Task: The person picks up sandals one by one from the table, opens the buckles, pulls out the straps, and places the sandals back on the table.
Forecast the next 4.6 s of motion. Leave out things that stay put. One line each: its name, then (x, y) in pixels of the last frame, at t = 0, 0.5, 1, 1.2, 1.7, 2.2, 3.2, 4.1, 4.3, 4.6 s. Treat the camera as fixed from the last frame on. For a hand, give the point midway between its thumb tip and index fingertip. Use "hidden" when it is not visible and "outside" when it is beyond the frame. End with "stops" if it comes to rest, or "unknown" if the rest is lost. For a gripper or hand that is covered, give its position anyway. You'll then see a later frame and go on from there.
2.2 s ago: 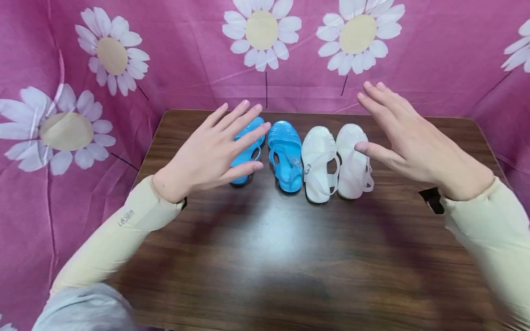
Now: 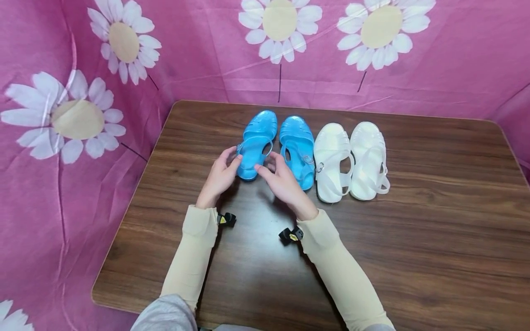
blue jelly sandal: (257, 145) (259, 146) (259, 148) (259, 152) (257, 158) (258, 163) (256, 175) (259, 185) stops
left hand: (243, 150) (246, 152) (248, 157) (248, 159) (248, 166) (250, 169) (250, 186) (256, 199) stops
right hand: (268, 157) (271, 157) (275, 156) (275, 159) (272, 167) (273, 174) (274, 187) (277, 196) (279, 197) (280, 200)

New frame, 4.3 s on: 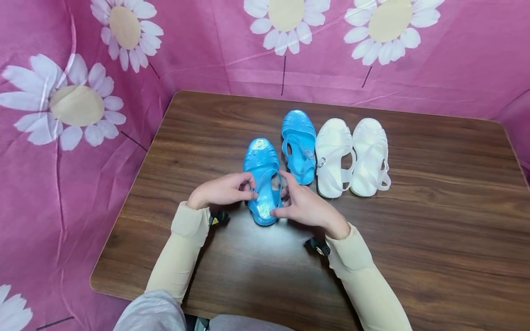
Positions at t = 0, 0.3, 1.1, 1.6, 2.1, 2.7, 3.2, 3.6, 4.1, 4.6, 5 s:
right hand: (280, 192) (281, 195) (270, 186) (260, 191) (264, 195) (261, 192) stops

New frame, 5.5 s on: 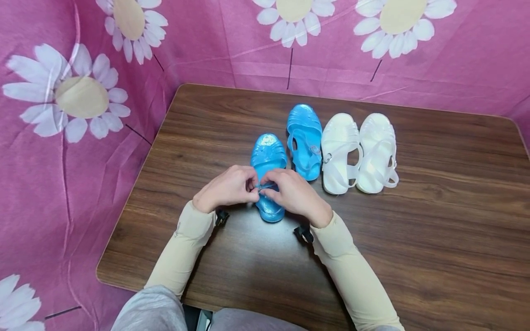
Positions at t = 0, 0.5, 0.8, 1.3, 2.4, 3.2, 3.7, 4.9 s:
left hand: (258, 192) (262, 193) (260, 194) (258, 194) (258, 190) (261, 192) (262, 193) (268, 188)

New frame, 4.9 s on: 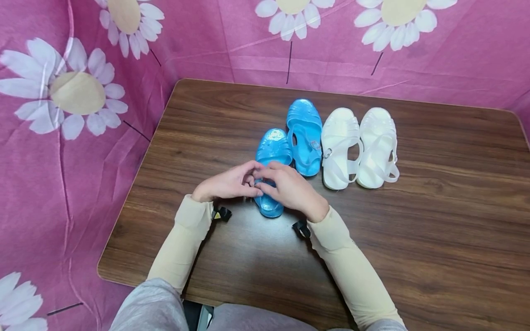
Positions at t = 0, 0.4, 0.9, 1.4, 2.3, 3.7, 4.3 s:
left hand: (268, 184) (268, 196) (269, 197) (265, 193) (267, 184) (259, 182) (260, 181)
right hand: (261, 183) (269, 187) (266, 180) (269, 181) (268, 182) (285, 168) (287, 167)

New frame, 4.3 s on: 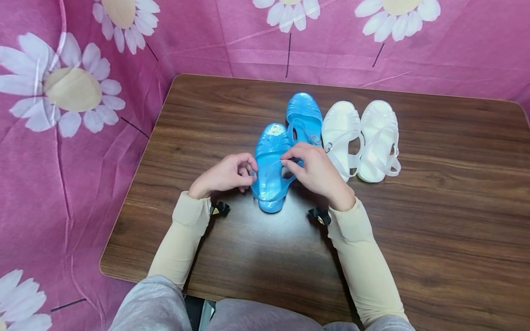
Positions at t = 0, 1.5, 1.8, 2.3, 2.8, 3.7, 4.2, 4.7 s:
left hand: (260, 177) (252, 174) (253, 173) (253, 174) (257, 177) (256, 175) (251, 175) (248, 171)
right hand: (287, 162) (266, 168) (269, 171) (269, 174) (268, 176) (270, 173) (275, 175) (291, 171)

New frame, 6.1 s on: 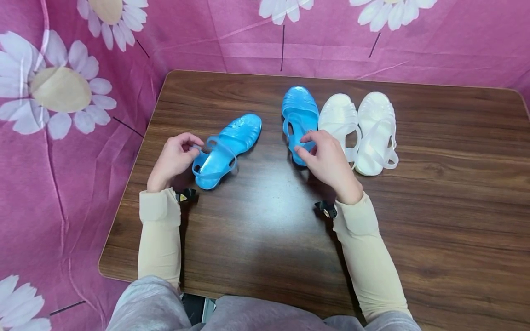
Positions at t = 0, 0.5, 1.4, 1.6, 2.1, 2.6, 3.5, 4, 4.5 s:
blue jelly sandal: (226, 152) (226, 149) (244, 142) (244, 138) (245, 122) (245, 114) stops
blue jelly sandal: (301, 125) (301, 125) (301, 125) (300, 125) (300, 127) (298, 129) (293, 137) (290, 146) (290, 149)
left hand: (203, 146) (211, 151) (244, 166) (244, 162) (244, 142) (245, 134) (286, 145) stops
right hand: (305, 145) (302, 147) (299, 151) (296, 153) (300, 156) (294, 158) (286, 172) (285, 188) (304, 161)

